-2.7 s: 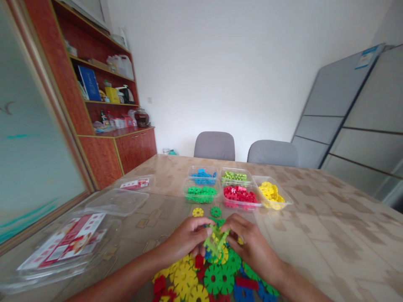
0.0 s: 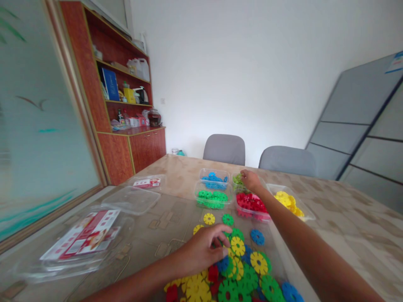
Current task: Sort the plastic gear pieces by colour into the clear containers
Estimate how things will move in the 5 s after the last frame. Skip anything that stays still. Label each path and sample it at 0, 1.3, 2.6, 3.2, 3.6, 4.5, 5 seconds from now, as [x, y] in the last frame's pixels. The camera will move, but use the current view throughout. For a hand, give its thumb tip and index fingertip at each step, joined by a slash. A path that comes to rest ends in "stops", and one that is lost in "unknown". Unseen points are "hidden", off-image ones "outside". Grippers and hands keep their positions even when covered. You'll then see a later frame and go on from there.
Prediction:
bunch of lime green gear pieces: [238, 180] [239, 182] [247, 183] [247, 183] hidden hidden hidden
bunch of yellow gear pieces: [259, 263] [259, 263] [261, 253] [255, 259] [243, 276] outside outside
small stack of yellow gear pieces: hidden hidden hidden hidden hidden [186, 260] [177, 267]
left hand: [227, 253]/[234, 233] [224, 247]/[231, 236] [196, 263]/[200, 250] [189, 262]/[204, 253] [197, 277]/[205, 261] [184, 269]/[189, 268] [169, 280]/[180, 261]
right hand: [237, 177]/[239, 174] [237, 184]/[237, 180] [264, 255]/[270, 262] [259, 259]/[271, 275] outside outside outside/[198, 292]

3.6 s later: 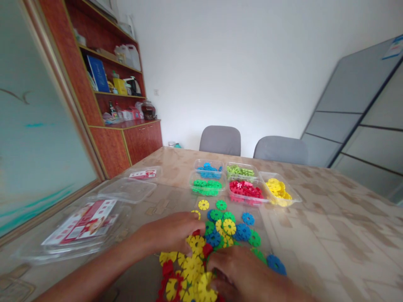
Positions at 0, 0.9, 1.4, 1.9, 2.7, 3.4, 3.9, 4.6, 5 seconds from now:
bunch of yellow gear pieces: [231, 250] [200, 289] [197, 274] [205, 265] [202, 272] [204, 246] [214, 233] [277, 187] [276, 188]
small stack of yellow gear pieces: hidden [180, 240] [172, 247] [175, 243] [176, 234] [192, 243] hidden hidden hidden
left hand: [191, 254]/[198, 240] [179, 247]/[182, 246] [165, 257]/[175, 242] [172, 252]/[175, 244] [182, 239]/[178, 241] [196, 262]/[197, 251] [199, 257]/[198, 249] [197, 246]/[195, 246] [181, 222]/[181, 221]
right hand: [217, 290]/[215, 285] [208, 294]/[207, 294] [199, 299]/[192, 266] [210, 275]/[202, 260] [208, 279]/[204, 267] [207, 249]/[212, 245] [217, 229]/[216, 225] [285, 184]/[282, 183] [264, 197]/[258, 197]

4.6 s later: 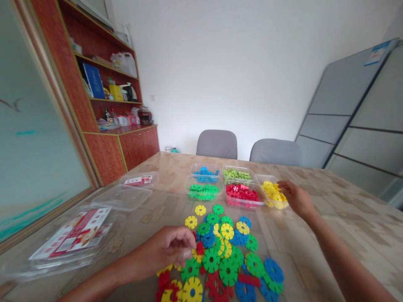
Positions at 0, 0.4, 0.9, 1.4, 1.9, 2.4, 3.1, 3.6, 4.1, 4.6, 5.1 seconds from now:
bunch of blue gear pieces: [273, 270] [273, 270] [273, 270] [269, 266] [258, 243] [264, 281] [267, 281] [253, 268] [253, 261] [247, 285] [245, 288]
small stack of blue gear pieces: hidden hidden hidden hidden hidden hidden [191, 292] [191, 289] [190, 283] [207, 234] [196, 237]
left hand: [193, 253]/[191, 253] [176, 228]/[177, 227] [179, 251]/[187, 240] outside/[179, 292] [180, 278]/[194, 257] outside/[215, 283] outside/[206, 287] outside/[204, 287] [188, 280]/[193, 281] [207, 233]/[213, 235] [194, 237]/[199, 237]
right hand: [280, 186]/[277, 185] [259, 200]/[254, 200] [244, 237]/[232, 232] [285, 281]/[264, 257] [264, 254]/[258, 255] [282, 300]/[256, 282] outside/[264, 275] [264, 286]/[248, 270] [263, 273]/[253, 261] outside/[238, 282] outside/[237, 275]

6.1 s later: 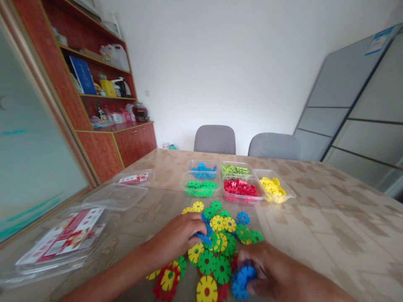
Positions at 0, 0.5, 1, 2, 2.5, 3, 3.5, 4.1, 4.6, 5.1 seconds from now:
bunch of blue gear pieces: [243, 280] [240, 274] [230, 253] [209, 157] [201, 169] [201, 169] hidden hidden hidden hidden
small stack of blue gear pieces: [204, 238] [203, 234] [217, 249] hidden hidden hidden hidden hidden hidden hidden
bunch of yellow gear pieces: hidden hidden hidden hidden hidden hidden [226, 235] [250, 255] [244, 246] [238, 238]
small stack of yellow gear pieces: hidden hidden hidden hidden hidden hidden hidden hidden [204, 283] [201, 259]
left hand: [202, 242]/[205, 241] [197, 240]/[205, 231] [217, 263]/[215, 248] [203, 212]/[201, 210] [184, 204]/[185, 204] [194, 231]/[202, 227] [208, 271]/[216, 238] outside [203, 289]/[198, 292] [201, 269]/[200, 262]
right hand: [255, 290]/[242, 281] [250, 286]/[243, 277] [234, 260]/[241, 255] [207, 153]/[208, 151] [226, 187]/[225, 190] [240, 228]/[232, 228] [229, 239]/[229, 233] [256, 253]/[246, 252] [242, 246]/[234, 243] [236, 238]/[235, 243]

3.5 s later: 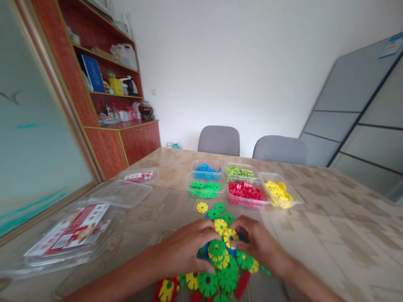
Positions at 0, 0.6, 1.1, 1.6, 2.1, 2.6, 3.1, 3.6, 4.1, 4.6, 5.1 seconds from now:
bunch of yellow gear pieces: [230, 238] [256, 261] [249, 251] [243, 243] [219, 229] [220, 234] [219, 238] [220, 237] [240, 238] [240, 253] [217, 264]
small stack of yellow gear pieces: hidden hidden [209, 288] [205, 261] [196, 247] [200, 233] [199, 235] [200, 232] [184, 284] [199, 281] [207, 260]
left hand: [212, 275]/[221, 241] outside [207, 293]/[202, 296] [205, 272]/[205, 265] [194, 246]/[197, 248] [199, 235]/[202, 232] [196, 242]/[200, 231] [199, 240]/[204, 236] [183, 301]/[195, 292] outside/[209, 277] [202, 274]/[205, 260]
right hand: [234, 243]/[234, 236] [262, 259]/[252, 257] [248, 251]/[239, 247] [241, 242]/[240, 247] [221, 234]/[215, 227] [225, 240]/[218, 228] [225, 245]/[217, 234] [227, 243]/[221, 235] [240, 238]/[242, 236] [240, 258]/[237, 255] [226, 272]/[227, 260]

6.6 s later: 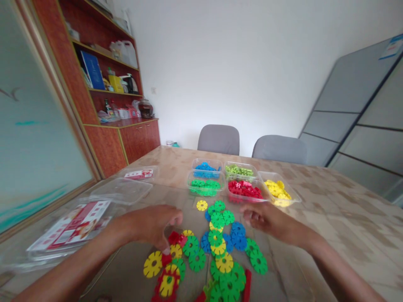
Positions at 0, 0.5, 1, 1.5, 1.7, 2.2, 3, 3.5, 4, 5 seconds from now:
bunch of green gear pieces: [227, 218] [228, 216] [229, 215] [220, 222] [219, 224] [216, 242] [236, 244] [257, 253] [258, 258] [252, 253]
bunch of green gear pieces: [191, 246] [190, 247] [188, 247] [195, 257] [195, 260] [196, 263] [214, 278] [222, 286] [217, 295] [217, 292]
left hand: [167, 253]/[178, 229] [197, 250]/[200, 235] [186, 260]/[192, 241] [192, 260]/[205, 253] [194, 260]/[200, 256] [193, 263]/[201, 258] [207, 283]/[214, 277] outside/[227, 292] outside outside/[223, 292]
right hand: [248, 220]/[242, 218] [230, 223]/[224, 210] [232, 215]/[233, 223] [222, 229]/[216, 215] [225, 229]/[223, 222] [222, 244]/[223, 241] [233, 247]/[229, 240] [265, 258]/[255, 246] [265, 266]/[254, 253] [256, 262]/[250, 252]

